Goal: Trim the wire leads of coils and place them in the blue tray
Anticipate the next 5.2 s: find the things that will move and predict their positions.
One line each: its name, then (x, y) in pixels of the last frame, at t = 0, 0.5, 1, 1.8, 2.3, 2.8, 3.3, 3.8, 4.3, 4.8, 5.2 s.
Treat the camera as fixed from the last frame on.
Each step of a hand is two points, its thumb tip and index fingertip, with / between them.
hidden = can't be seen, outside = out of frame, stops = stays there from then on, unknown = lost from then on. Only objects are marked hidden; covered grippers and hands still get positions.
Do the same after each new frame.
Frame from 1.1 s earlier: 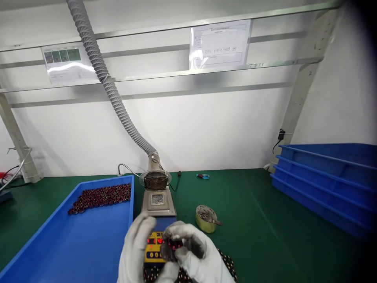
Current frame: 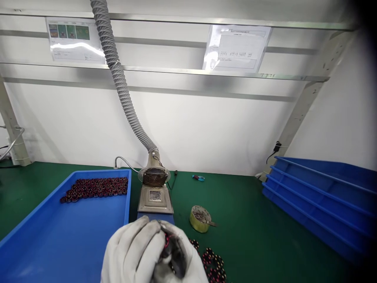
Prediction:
black ring coil with red wire: (166, 244) (169, 243) (163, 239) (162, 238) (160, 249) (162, 248) (161, 250) (153, 260) (150, 262) (156, 252) (153, 250)
left hand: (157, 251)/(161, 232) (164, 257)/(168, 241) (156, 250)/(152, 237) (141, 240)/(133, 219) (152, 245)/(156, 242) (163, 258)/(161, 240) (165, 261)/(160, 243) (128, 239)/(132, 249) (132, 248)/(125, 242) (144, 250)/(151, 249) (126, 242)/(128, 236)
right hand: (167, 240)/(162, 225) (163, 243)/(160, 229) (159, 244)/(156, 233) (171, 239)/(159, 231) (166, 238)/(160, 231) (167, 244)/(158, 232) (167, 248)/(158, 234) (152, 235)/(152, 236) (155, 241)/(153, 240) (156, 247)/(154, 236) (154, 245)/(155, 237)

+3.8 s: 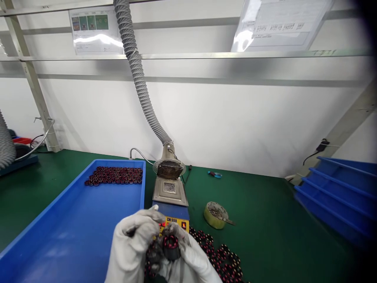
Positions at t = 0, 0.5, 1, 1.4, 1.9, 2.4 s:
black ring coil with red wire: (171, 246) (170, 247) (175, 239) (172, 237) (174, 227) (172, 236)
left hand: (150, 223)/(153, 233) (153, 232)/(147, 226) (164, 235)/(171, 235) (147, 226)/(148, 220) (149, 229)/(155, 230) (160, 218)/(162, 214)
right hand: (170, 223)/(169, 224) (173, 229)/(171, 228) (174, 235)/(172, 225) (172, 232)/(173, 225) (173, 231)/(181, 220) (171, 244)/(179, 245)

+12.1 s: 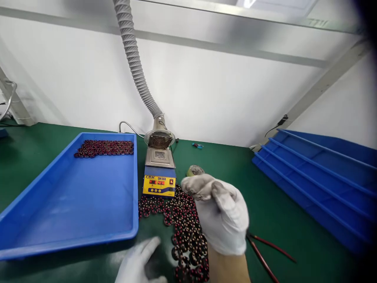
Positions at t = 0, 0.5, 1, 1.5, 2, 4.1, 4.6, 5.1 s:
black ring coil with red wire: hidden (180, 201) (201, 181) (191, 186) (183, 181) (188, 184) (190, 187) (180, 196)
right hand: (208, 181)/(199, 195) (224, 176)/(211, 182) (202, 180)/(196, 174) (193, 192)/(194, 181) (191, 172)/(182, 169) unknown

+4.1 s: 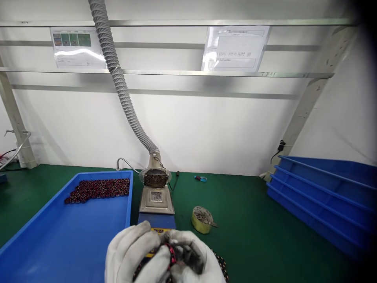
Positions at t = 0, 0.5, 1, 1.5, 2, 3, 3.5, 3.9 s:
black ring coil with red wire: (170, 255) (172, 261) (165, 273) (167, 248) (156, 252) (159, 246) (162, 249) (165, 245)

